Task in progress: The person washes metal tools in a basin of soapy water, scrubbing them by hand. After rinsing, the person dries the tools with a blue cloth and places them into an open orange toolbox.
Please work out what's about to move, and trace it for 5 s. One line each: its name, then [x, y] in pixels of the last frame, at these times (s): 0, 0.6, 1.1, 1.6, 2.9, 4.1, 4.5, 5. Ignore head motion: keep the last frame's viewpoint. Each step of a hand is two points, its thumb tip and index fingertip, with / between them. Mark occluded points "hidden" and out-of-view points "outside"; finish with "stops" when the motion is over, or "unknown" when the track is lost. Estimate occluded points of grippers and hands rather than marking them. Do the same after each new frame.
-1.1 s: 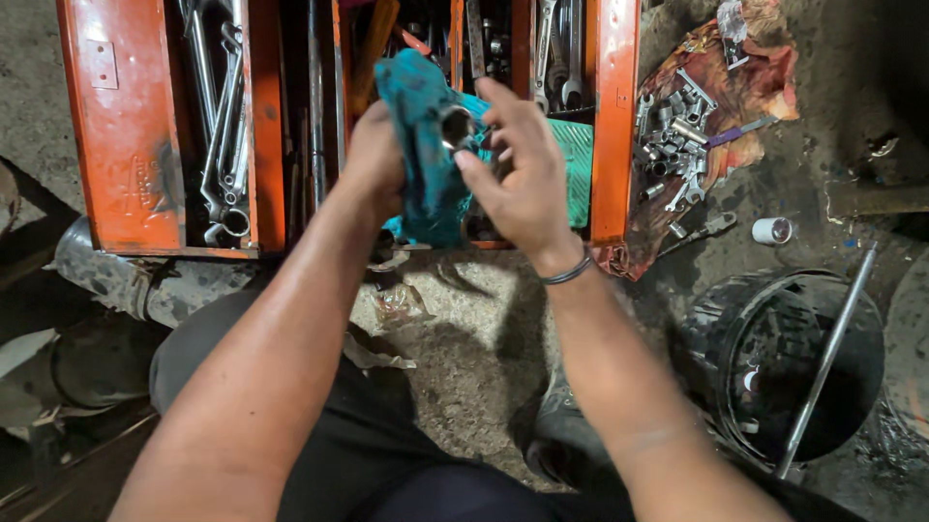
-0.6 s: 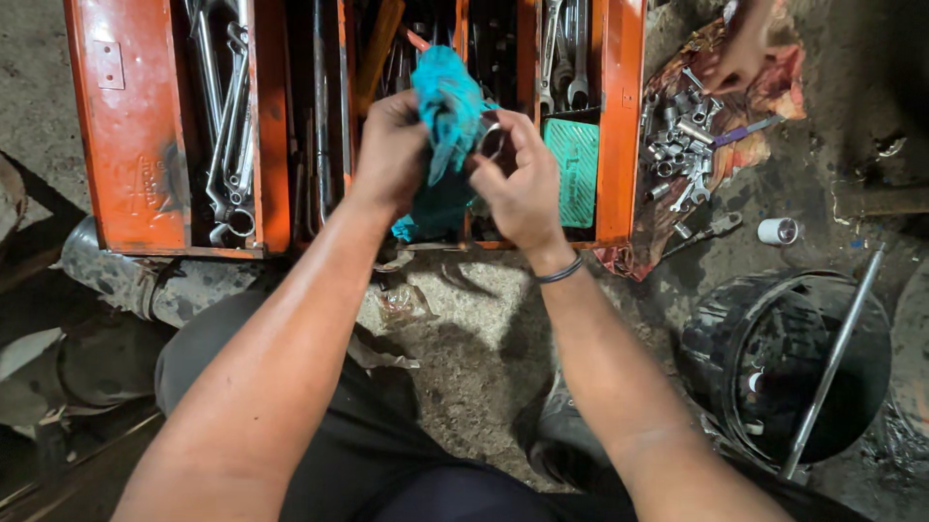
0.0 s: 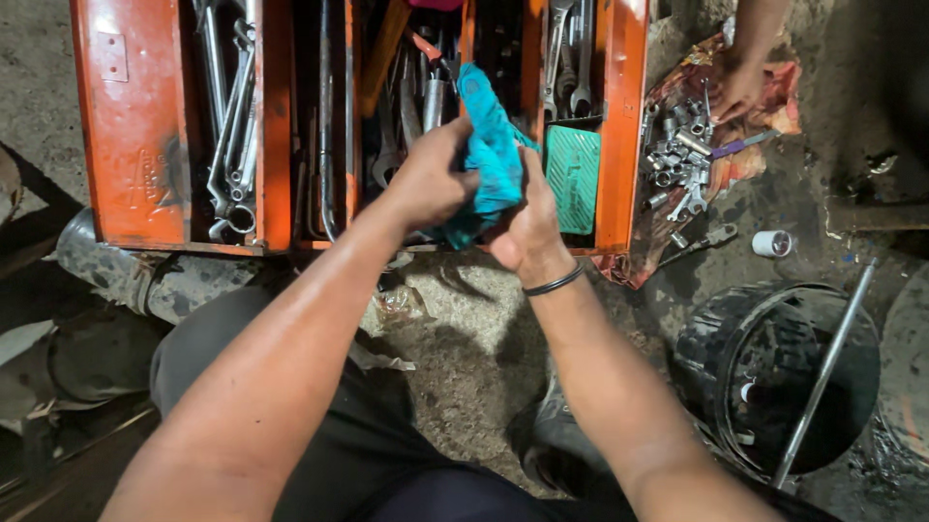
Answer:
blue cloth: [489, 160] [456, 184] [438, 215] [422, 252] [612, 121] [590, 82] [544, 82] [549, 112]
large chrome socket: [516, 135] [523, 134] [433, 95] hidden [400, 73] [429, 84] [432, 87] [451, 106]
long L-shaped steel wrench: [325, 109] [325, 109] [325, 109] [324, 100] [387, 99] [406, 78] [406, 76] [457, 101]
orange cantilever toolbox: [366, 123] [366, 123] [366, 123] [366, 123] [366, 123] [372, 98] [354, 105] [323, 111]
left hand: [494, 176]/[500, 130] [456, 198]/[453, 165] [461, 100]/[447, 102] [368, 99]/[335, 118] [443, 60]/[419, 90] [469, 86]/[424, 84] [468, 88]/[420, 89] [500, 104]/[460, 132]
right hand: [527, 141]/[487, 135] [535, 143]/[530, 122] [459, 176]/[466, 130] [418, 251]/[412, 242] [636, 96]/[622, 92] [577, 86]/[594, 77] [525, 84]/[545, 82] [543, 63]/[542, 60]

